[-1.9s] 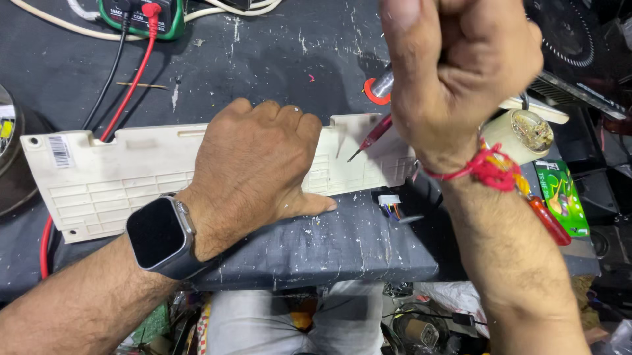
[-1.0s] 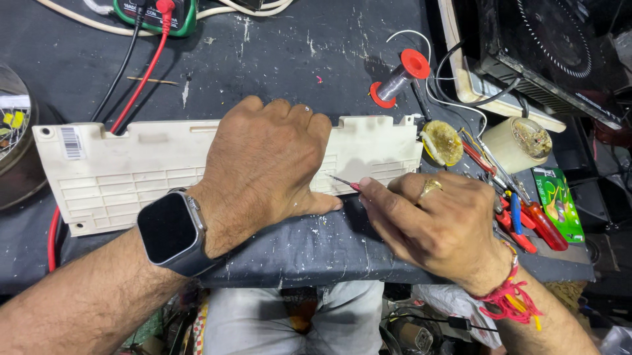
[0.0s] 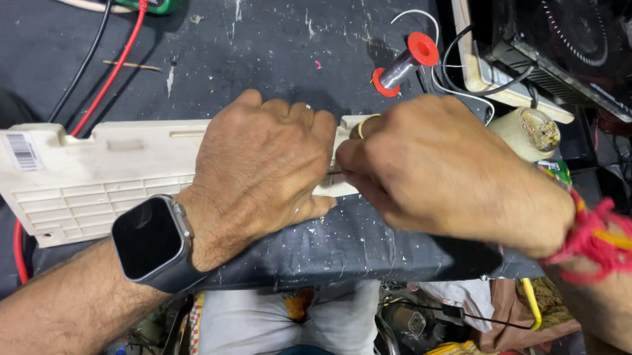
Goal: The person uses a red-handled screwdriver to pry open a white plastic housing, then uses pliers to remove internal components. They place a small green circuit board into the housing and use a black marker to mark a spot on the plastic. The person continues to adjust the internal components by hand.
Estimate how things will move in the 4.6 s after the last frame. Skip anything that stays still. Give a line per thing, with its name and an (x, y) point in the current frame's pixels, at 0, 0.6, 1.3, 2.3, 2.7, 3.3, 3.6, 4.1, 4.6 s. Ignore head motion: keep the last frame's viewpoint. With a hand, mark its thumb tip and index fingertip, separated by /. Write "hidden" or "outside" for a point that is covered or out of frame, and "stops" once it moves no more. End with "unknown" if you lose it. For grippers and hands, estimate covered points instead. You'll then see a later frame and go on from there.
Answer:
long white plastic housing: (202, 177) (210, 179) (205, 168) (216, 170) (212, 166) (215, 170) stops
slim red precision screwdriver: (336, 173) (330, 168) (333, 162) (342, 163) (335, 153) (321, 157) (322, 169) (330, 148) (325, 137)
left hand: (326, 213)/(292, 155) (342, 213)/(293, 148) (326, 215)/(277, 147) (320, 223)/(276, 148) (320, 219)/(279, 145) (321, 219)/(271, 150) (322, 217)/(279, 141) (322, 219)/(278, 153) (316, 230)/(271, 156)
right hand: (360, 180)/(353, 176) (322, 130)/(336, 126) (310, 81)/(345, 126) (335, 117)/(369, 129) (300, 80)/(339, 94) (281, 41)/(304, 50) (296, 55)/(321, 72) (335, 106)/(342, 106) (349, 175)/(363, 160)

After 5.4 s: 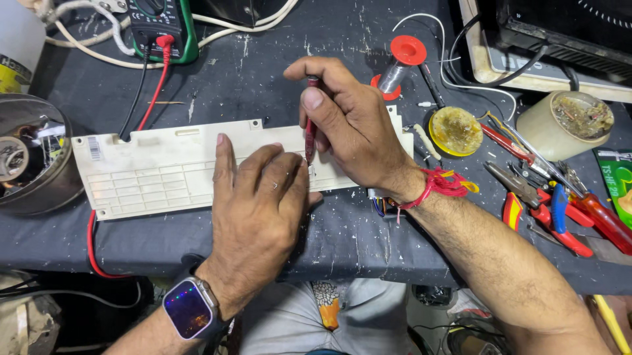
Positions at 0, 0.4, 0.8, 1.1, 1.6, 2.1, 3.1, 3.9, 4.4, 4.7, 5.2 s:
long white plastic housing: (247, 166) (253, 162) (237, 164) (248, 167) (239, 163) (231, 162) (221, 161) (228, 152) (241, 162) (266, 207) (277, 208)
slim red precision screwdriver: (310, 126) (302, 119) (271, 81) (297, 128) (306, 124) (418, 119) (462, 167) stops
left hand: (317, 196)/(303, 159) (318, 195)/(300, 170) (311, 197)/(289, 159) (316, 199)/(296, 166) (300, 213)/(286, 124) (296, 213)/(281, 118) (304, 207)/(291, 116) (306, 189)/(283, 130) (308, 156)/(252, 127) (284, 156)/(249, 171) (274, 164)/(227, 171)
right hand: (309, 93)/(290, 74) (303, 86)/(290, 68) (297, 90)/(296, 66) (294, 89)/(293, 73) (303, 95)/(299, 83) (421, 79)/(433, 54) (533, 229)/(569, 230) (578, 226)/(610, 233) (478, 209)/(493, 199) (466, 193)/(478, 180) (500, 188)/(502, 160)

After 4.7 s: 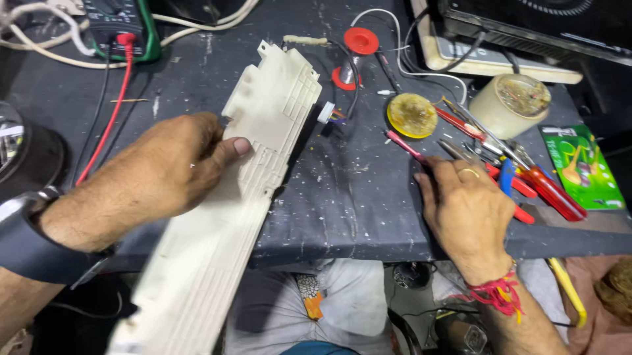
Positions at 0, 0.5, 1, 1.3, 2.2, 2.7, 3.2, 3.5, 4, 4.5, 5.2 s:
long white plastic housing: (227, 202) (240, 203) (257, 198) (291, 210) (271, 212) (284, 217) (287, 220) (285, 219) (283, 223) (283, 223) (282, 228)
small thin metal blade: hidden hidden (354, 132) (312, 157) (304, 174) (298, 181) (303, 178) (300, 182) (299, 184) (299, 175) (304, 182)
left hand: (240, 152)/(208, 169) (232, 161)/(188, 170) (295, 82)/(257, 66) (287, 94)/(254, 95) (284, 105)/(263, 47) (291, 116)/(264, 95) (291, 118)/(262, 104) (287, 115)/(261, 102) (292, 117)/(261, 102) (287, 118)/(260, 106) (287, 118)/(260, 108)
right hand: (420, 176)/(429, 164) (447, 169)/(447, 143) (350, 144)/(346, 137) (324, 149)/(323, 132) (315, 170)/(317, 164) (309, 174)/(307, 171) (316, 173)/(314, 170) (311, 172)/(308, 168) (307, 171)/(305, 167) (313, 175)/(311, 171) (313, 173)/(315, 168)

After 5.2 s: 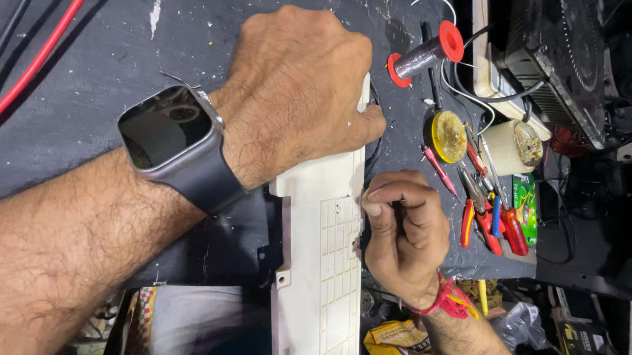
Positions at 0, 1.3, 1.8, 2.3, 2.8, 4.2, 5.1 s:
small thin metal blade: (359, 201) (355, 193) (363, 218) (362, 224) (353, 199) (358, 200) (355, 196)
right hand: (373, 194)/(382, 193) (372, 203)/(380, 204) (373, 202)/(382, 202) (373, 203)/(383, 206) stops

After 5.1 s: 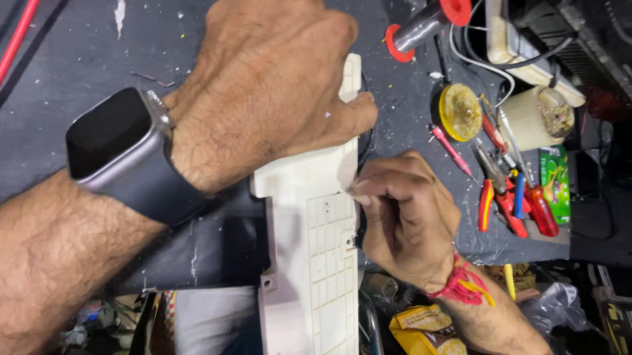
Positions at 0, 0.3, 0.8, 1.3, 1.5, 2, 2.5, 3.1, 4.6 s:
long white plastic housing: (310, 249) (314, 246) (314, 246) (312, 251) (308, 246) (313, 246) (316, 249) (312, 252) (296, 250)
small thin metal blade: (349, 192) (352, 189) (353, 211) (351, 218) (346, 191) (352, 210) (354, 223) (353, 227) (345, 185)

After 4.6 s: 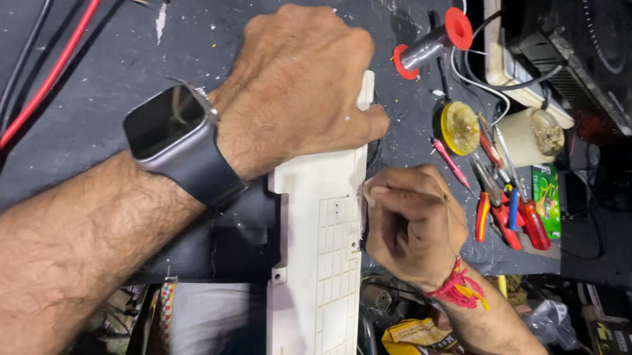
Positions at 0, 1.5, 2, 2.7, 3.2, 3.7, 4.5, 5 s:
long white plastic housing: (317, 248) (324, 249) (326, 246) (324, 240) (325, 243) (333, 238) (327, 239) hidden
small thin metal blade: (364, 189) (363, 230) (367, 222) (363, 223) (369, 222) (442, 181) hidden hidden
left hand: (388, 117)/(349, 75) (380, 116)/(344, 78) (381, 113)/(342, 79) (381, 116)/(342, 80) (376, 115)/(342, 80) (390, 116)/(370, 60) (394, 111)/(372, 60) unknown
right hand: (376, 197)/(388, 200) (379, 227)/(382, 228) (376, 213)/(383, 211) (373, 214)/(384, 211) (374, 222)/(387, 222) (449, 187)/(462, 176) (501, 177)/(502, 175) (569, 248)/(575, 249)

